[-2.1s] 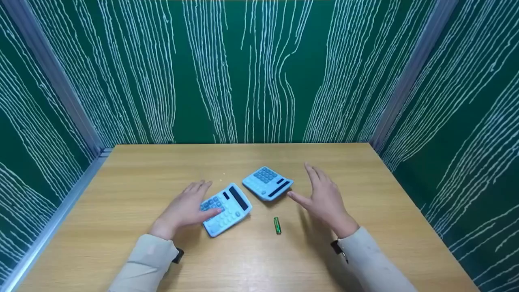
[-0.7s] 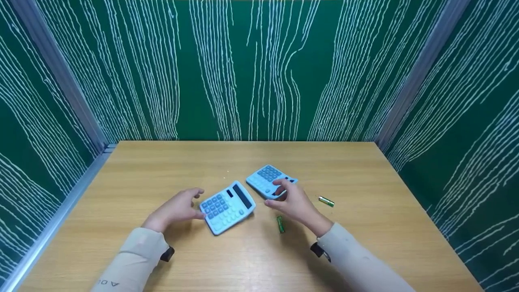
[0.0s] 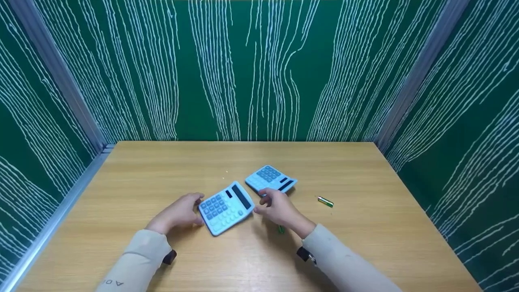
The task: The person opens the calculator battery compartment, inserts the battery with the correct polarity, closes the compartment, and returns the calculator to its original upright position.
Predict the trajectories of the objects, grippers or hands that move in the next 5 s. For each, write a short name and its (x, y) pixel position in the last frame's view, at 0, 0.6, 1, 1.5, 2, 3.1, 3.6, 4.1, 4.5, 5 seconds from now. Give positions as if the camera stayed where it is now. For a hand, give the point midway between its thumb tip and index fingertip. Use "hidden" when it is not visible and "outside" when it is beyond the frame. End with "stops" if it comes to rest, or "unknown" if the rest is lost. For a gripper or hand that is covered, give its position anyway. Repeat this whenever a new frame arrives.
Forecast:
light blue calculator: (227, 208) (227, 209) (227, 208) (229, 208) (232, 204) (245, 196) (250, 196) (254, 198) (256, 199) (258, 200)
left hand: (214, 206) (217, 207) (217, 207) (218, 209) (222, 205) (235, 195) (239, 196) (243, 197) (249, 201) (253, 205)
right hand: (266, 199) (260, 200) (260, 200) (261, 199) (267, 195) (281, 188) (287, 188) (291, 189) stops

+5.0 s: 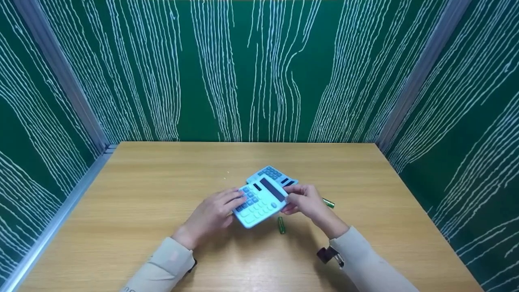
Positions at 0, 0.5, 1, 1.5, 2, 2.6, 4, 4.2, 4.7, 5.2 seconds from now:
right hand: (293, 193) (293, 193) (294, 193) (293, 194) (294, 188) (298, 180) (292, 185) (291, 186) (290, 191) (291, 192)

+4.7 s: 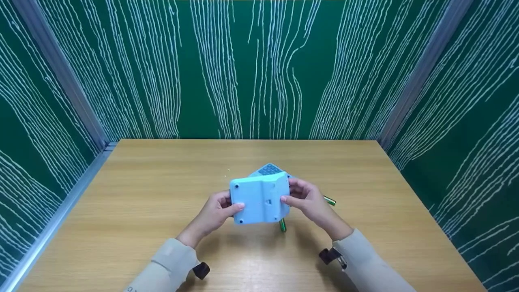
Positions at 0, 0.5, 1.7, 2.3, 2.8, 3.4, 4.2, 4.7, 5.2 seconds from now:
left hand: (257, 199) (256, 196) (256, 190) (256, 189) (257, 189) (258, 187) (259, 189) stops

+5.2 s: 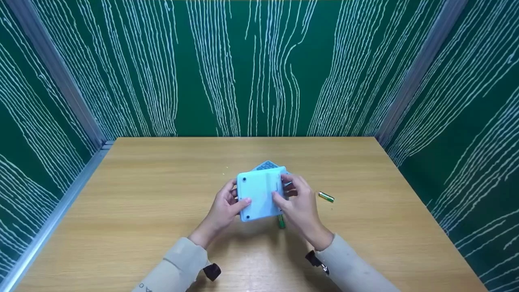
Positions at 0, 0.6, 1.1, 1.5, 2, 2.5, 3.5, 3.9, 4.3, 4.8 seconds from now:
light blue battery cover: (278, 190) (279, 189) (279, 190) (277, 190) (276, 190) (277, 190) (281, 190) (285, 192) (290, 193) (294, 197)
left hand: (261, 187) (259, 187) (258, 187) (257, 186) (256, 185) (255, 184) (253, 183) (251, 182) stops
right hand: (286, 182) (287, 184) (286, 187) (285, 189) (285, 188) (286, 187) (290, 189) (293, 190) (297, 192) (301, 195)

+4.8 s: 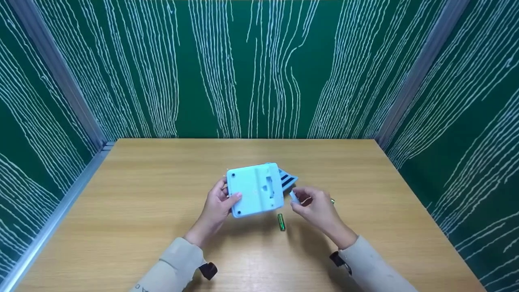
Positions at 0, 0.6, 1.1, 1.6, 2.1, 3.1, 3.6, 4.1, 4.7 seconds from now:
light blue battery cover: (295, 199) (297, 205) (298, 213) (300, 219) (301, 222) stops
right hand: (302, 197) (304, 204) (306, 213) (308, 220) (309, 222) (307, 218) (299, 216) (293, 217) (288, 223)

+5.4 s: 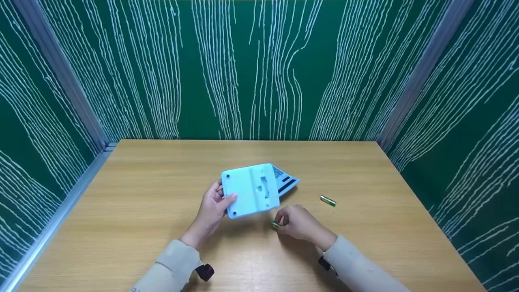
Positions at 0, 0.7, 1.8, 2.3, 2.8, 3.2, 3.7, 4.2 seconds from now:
green battery: (277, 225) (285, 217) (290, 191) (288, 190) (284, 190) (278, 190) (275, 195) (274, 195)
right hand: (287, 226) (296, 219) (301, 194) (298, 188) (294, 184) (290, 185) (286, 188) (286, 186)

